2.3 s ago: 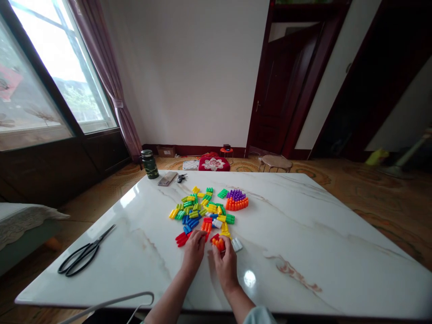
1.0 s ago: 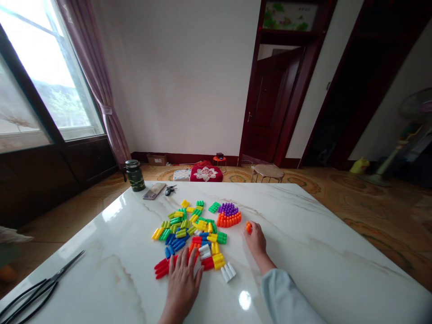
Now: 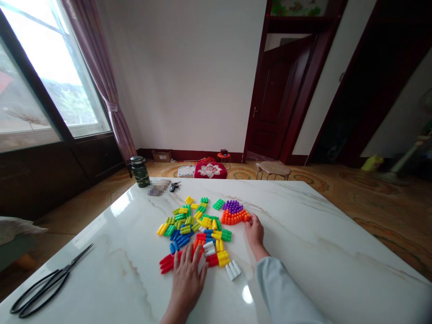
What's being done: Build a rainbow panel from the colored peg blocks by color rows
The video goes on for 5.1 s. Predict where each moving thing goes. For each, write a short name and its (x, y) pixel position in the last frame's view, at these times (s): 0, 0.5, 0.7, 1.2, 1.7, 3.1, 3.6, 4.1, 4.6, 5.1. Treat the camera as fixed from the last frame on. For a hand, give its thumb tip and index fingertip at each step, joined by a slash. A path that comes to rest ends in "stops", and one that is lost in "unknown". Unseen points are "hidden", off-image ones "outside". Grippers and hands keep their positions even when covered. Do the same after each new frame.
orange peg block: (198, 244) (198, 244) (198, 244) (202, 253) (207, 265) (250, 228) (243, 223) stops
red peg block: (212, 260) (212, 260) (212, 260) (212, 260) (212, 260) (212, 260) (212, 260) (212, 260) (212, 260) (200, 270)
left hand: (202, 262)/(201, 245) (203, 260)/(201, 246) (199, 260)/(201, 252) (204, 264)/(206, 249) (206, 269)/(208, 262) (208, 267)/(206, 252) (207, 267)/(205, 252) (207, 267)/(206, 251) (213, 275)/(210, 255) (192, 269)/(197, 248)
right hand: (249, 222)/(249, 214) (240, 246)/(240, 239) (229, 259)/(227, 249) (216, 273)/(209, 260) (211, 276)/(210, 259) (249, 238)/(247, 236) (241, 236)/(239, 229) (239, 235)/(238, 226) (225, 260)/(229, 243) (212, 268)/(212, 253)

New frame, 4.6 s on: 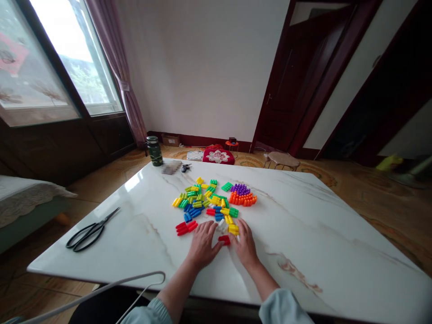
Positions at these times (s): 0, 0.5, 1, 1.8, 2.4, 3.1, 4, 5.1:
red peg block: (224, 240) (215, 232) (215, 236) (214, 237) (214, 236) (238, 220) (239, 209) (206, 215)
red peg block: (182, 229) (182, 229) (187, 234) (196, 243) stops
left hand: (222, 241)/(220, 226) (203, 235)/(208, 220) (192, 232)/(194, 222) (187, 225)/(193, 230) (191, 225)/(193, 224) (188, 225)/(192, 228) (189, 224)/(193, 228) (192, 224)/(195, 221)
right hand: (232, 232)/(236, 219) (221, 236)/(221, 225) (217, 241)/(214, 230) (219, 239)/(213, 233) (221, 239)/(213, 229) (239, 220)/(238, 217) (240, 211)/(239, 208) (205, 219)/(202, 210)

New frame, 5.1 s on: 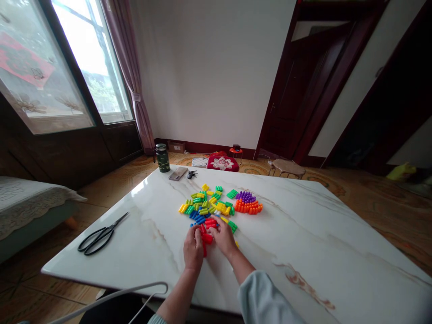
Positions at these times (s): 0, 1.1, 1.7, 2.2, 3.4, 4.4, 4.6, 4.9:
red peg block: (208, 238) (208, 238) (208, 239) (206, 230) (201, 229) stops
left hand: (198, 230)/(201, 228) (202, 255)/(204, 240) (208, 243)/(211, 232) (206, 234)/(209, 229) (196, 187)/(209, 183) (193, 213)/(192, 206) (189, 209)/(189, 204) (202, 208)/(204, 202)
right hand: (210, 226)/(208, 216) (245, 242)/(242, 230) stops

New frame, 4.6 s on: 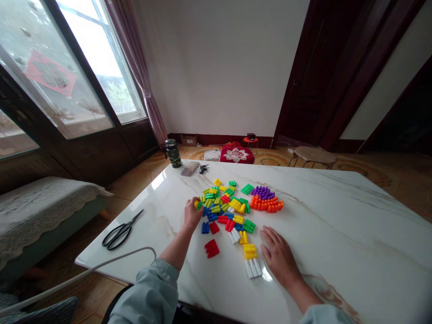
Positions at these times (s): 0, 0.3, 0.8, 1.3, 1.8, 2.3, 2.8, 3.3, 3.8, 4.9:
white peg block: (253, 267) (253, 267) (253, 267) (253, 267) (253, 267) (253, 267) (232, 241) stops
yellow peg block: (250, 251) (250, 251) (250, 253) (234, 222) hidden hidden hidden hidden hidden hidden
yellow peg block: hidden hidden hidden hidden hidden hidden hidden (224, 208) (223, 206) (265, 219)
left hand: (201, 207)/(201, 201) (214, 206)/(216, 199) (245, 260)/(262, 255) (231, 224)/(241, 219) (224, 254)/(218, 224) (221, 242)/(215, 219) stops
right hand: (264, 244)/(260, 231) (264, 244)/(259, 231) (264, 245)/(259, 231) (264, 244)/(259, 231) (259, 245)/(259, 232) (258, 276)/(250, 256) (229, 204)/(217, 198) (230, 203)/(225, 203) (226, 211)/(223, 199) (267, 219)/(266, 218)

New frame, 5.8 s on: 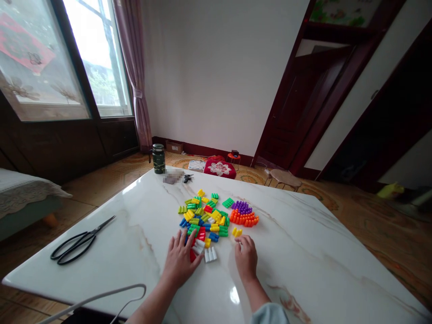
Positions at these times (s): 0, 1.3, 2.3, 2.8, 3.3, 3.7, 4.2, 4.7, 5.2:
yellow peg block: (237, 232) (234, 215) (233, 220) stops
right hand: (239, 242)/(234, 241) (229, 227)/(223, 221) (245, 231)/(241, 227) (243, 237)/(241, 238) (238, 236)/(237, 232) (238, 235)/(239, 230) (233, 236)/(236, 228) (233, 236)/(234, 228) (220, 228)/(216, 227)

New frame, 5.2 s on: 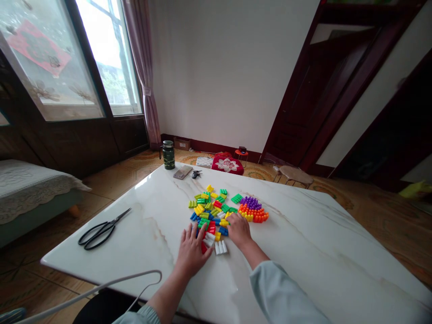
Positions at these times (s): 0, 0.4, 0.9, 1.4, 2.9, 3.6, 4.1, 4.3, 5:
yellow peg block: (224, 222) (229, 216) (229, 216) (243, 241) (256, 237) (258, 223) stops
right hand: (230, 223)/(226, 221) (234, 223)/(229, 221) (225, 225)/(222, 223) (243, 233)/(244, 236) (256, 243)/(255, 236) (257, 228)/(258, 231) (257, 228)/(254, 228) (256, 226)/(254, 227) (194, 215)/(196, 209)

